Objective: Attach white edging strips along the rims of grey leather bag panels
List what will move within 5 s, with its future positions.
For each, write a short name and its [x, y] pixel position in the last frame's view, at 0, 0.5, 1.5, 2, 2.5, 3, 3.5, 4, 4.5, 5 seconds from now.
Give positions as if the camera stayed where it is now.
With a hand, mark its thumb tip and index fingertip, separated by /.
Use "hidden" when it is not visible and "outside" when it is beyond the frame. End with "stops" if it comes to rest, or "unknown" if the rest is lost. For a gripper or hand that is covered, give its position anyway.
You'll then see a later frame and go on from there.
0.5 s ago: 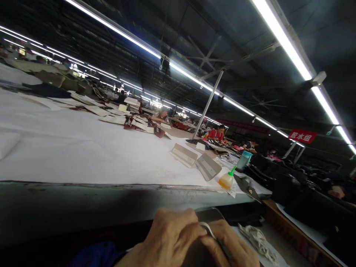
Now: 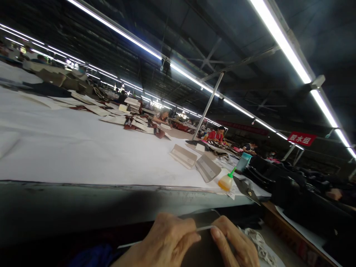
grey leather panel: [200, 251] [191, 237] hidden hidden hidden hidden hidden hidden hidden hidden
beige card-slot panel: [183, 156] [183, 156] [183, 156] [183, 156] [183, 156] [177, 177] [181, 190] [177, 191] [168, 182] [169, 182]
grey leather panel: hidden hidden [205, 235] [205, 235] [205, 235] [205, 235] [205, 235] [205, 235] [205, 235] [223, 208]
left hand: [189, 242]/[190, 239] [169, 203]/[159, 216] [170, 189]/[169, 193] [157, 183]/[160, 185] [154, 184]/[158, 178] [148, 176]/[149, 172] [156, 185]/[158, 185] [156, 182]/[160, 182] [154, 181]/[158, 182] [158, 185]/[161, 179]

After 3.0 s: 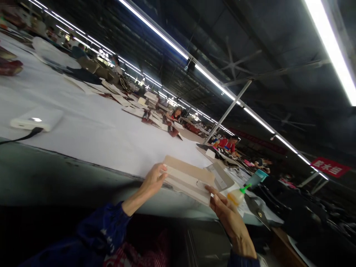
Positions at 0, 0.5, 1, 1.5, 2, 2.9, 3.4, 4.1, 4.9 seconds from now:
beige card-slot panel: [188, 180] [190, 194] [187, 194] [179, 183] [180, 183] [192, 198] [193, 198] [185, 193] [186, 195]
grey leather panel: [207, 245] [207, 245] [207, 245] [207, 245] [237, 225] [196, 235] [194, 237] [207, 233] [210, 236]
left hand: [165, 174]/[165, 170] [172, 185]/[173, 185] [174, 182]/[177, 183] [171, 181]/[174, 182] [177, 186]/[178, 180] [191, 206]/[189, 218] [190, 209]/[189, 218] [195, 206]/[194, 220] [193, 209]/[186, 225]
right hand: [216, 196]/[207, 188] [228, 213]/[223, 198] [241, 212]/[233, 205] unknown

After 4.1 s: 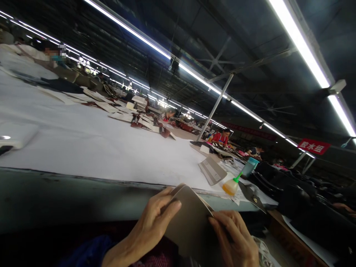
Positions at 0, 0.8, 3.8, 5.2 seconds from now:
grey leather panel: [190, 224] [192, 227] [172, 225] [177, 237]
left hand: [181, 200]/[182, 215] [179, 203]/[173, 221] [169, 203]/[164, 205] [174, 208]/[182, 212]
right hand: [214, 220]/[213, 218] [220, 226]/[217, 230] unknown

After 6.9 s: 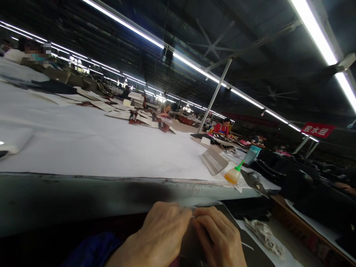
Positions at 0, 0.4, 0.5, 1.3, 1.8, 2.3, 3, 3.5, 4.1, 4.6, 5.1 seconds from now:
beige card-slot panel: hidden [212, 199] [209, 202] [200, 205] [209, 196] hidden hidden [225, 214] [219, 203] hidden hidden
grey leather panel: [190, 241] [189, 235] [189, 236] [189, 231] [191, 230] [202, 236] [199, 236] [203, 236] [203, 234] [209, 239] [207, 237]
left hand: [175, 224]/[186, 226] [167, 232]/[187, 210] [169, 230]/[191, 207] [171, 214]/[188, 207] [168, 216]/[186, 206] [169, 226]/[189, 196] [172, 220]/[173, 227] [181, 216]/[172, 231] [177, 222]/[180, 227] [180, 233]/[185, 225] [188, 229]/[193, 226]
right hand: [198, 220]/[196, 225] [196, 215]/[193, 219] [196, 215]/[193, 215] unknown

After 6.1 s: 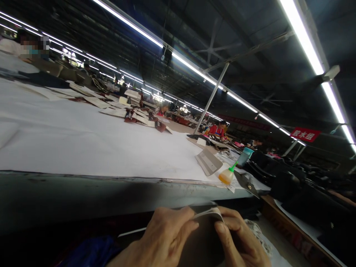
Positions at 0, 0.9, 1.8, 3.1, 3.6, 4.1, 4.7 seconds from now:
grey leather panel: [200, 242] [199, 245] [196, 238] [170, 230] hidden hidden hidden
beige card-slot panel: [208, 162] [208, 162] [208, 162] [208, 162] [208, 162] [208, 162] [193, 165]
left hand: [187, 228]/[191, 223] [185, 230]/[194, 219] [180, 215]/[168, 222] [167, 186]/[156, 196] [161, 170]/[159, 177] [159, 172]/[158, 179] [157, 167]/[152, 159]
right hand: [216, 221]/[216, 230] [211, 221]/[214, 235] [236, 214]/[233, 219] [201, 224]/[204, 236] unknown

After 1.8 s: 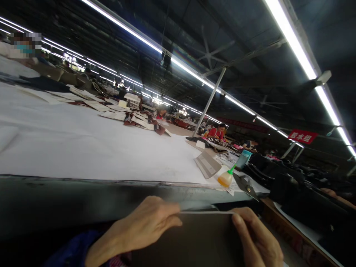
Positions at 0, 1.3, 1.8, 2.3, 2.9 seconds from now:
grey leather panel: [195, 241] [169, 234] hidden hidden hidden
beige card-slot panel: [207, 165] [207, 165] [207, 165] [207, 165] [192, 168]
left hand: [179, 218]/[167, 225] [166, 189]/[155, 199] [160, 174]/[158, 180] [159, 175]/[157, 182] [157, 170]/[151, 162]
right hand: [234, 217]/[231, 222] [199, 227]/[202, 240] unknown

